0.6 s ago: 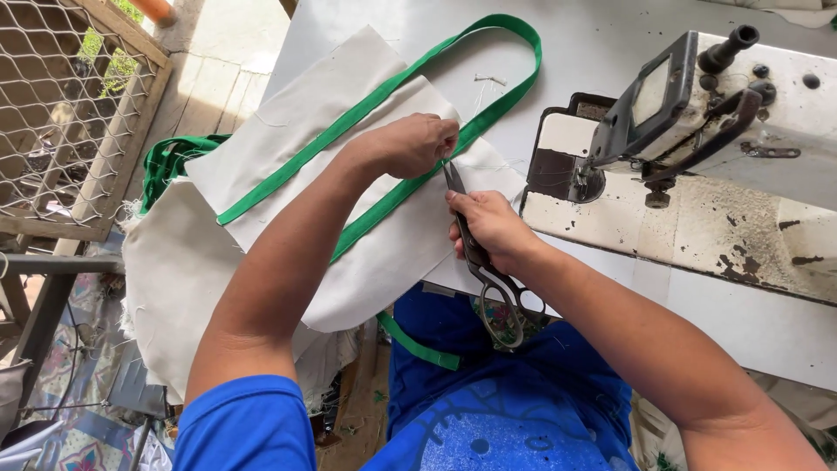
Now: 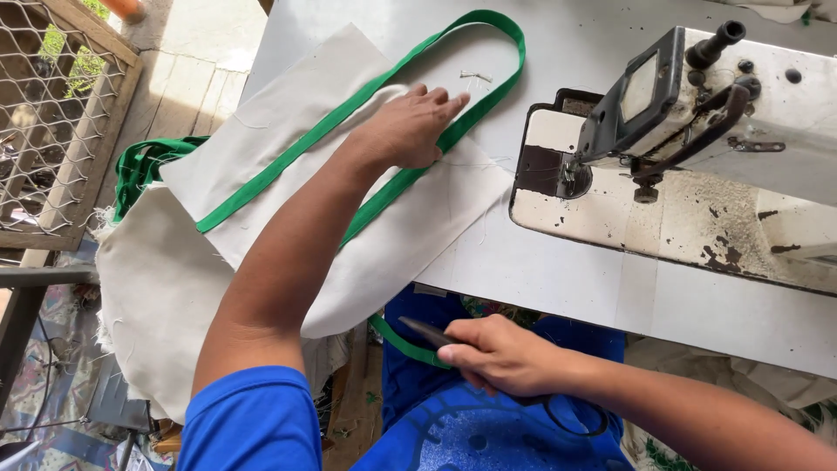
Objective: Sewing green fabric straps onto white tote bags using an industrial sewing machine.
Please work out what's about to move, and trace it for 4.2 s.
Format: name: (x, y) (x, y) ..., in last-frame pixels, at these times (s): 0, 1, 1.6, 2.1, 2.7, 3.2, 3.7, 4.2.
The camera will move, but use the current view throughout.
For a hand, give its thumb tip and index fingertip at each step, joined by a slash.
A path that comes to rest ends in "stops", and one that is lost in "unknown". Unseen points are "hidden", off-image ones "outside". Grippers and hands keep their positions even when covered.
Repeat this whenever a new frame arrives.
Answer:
white tote bag panel with green strap: (337, 181) (310, 200) (306, 206) (300, 207) (303, 208) (362, 183) (398, 162) (719, 460)
large dark metal scissors: (497, 369) (481, 244) (464, 247) (455, 249) (451, 248) (684, 258) (720, 253) (720, 253)
left hand: (434, 155)/(467, 98) (365, 167)/(347, 156) (350, 146)/(328, 145) (348, 144)/(323, 141) (350, 139)/(327, 147) (386, 95)/(357, 67) (367, 297)/(359, 230) unknown
right hand: (441, 353)/(463, 367) (428, 215)/(444, 229) (414, 214)/(433, 230) (400, 220)/(426, 229) (397, 225)/(421, 235) (647, 235)/(658, 222) (509, 293)/(514, 252) outside

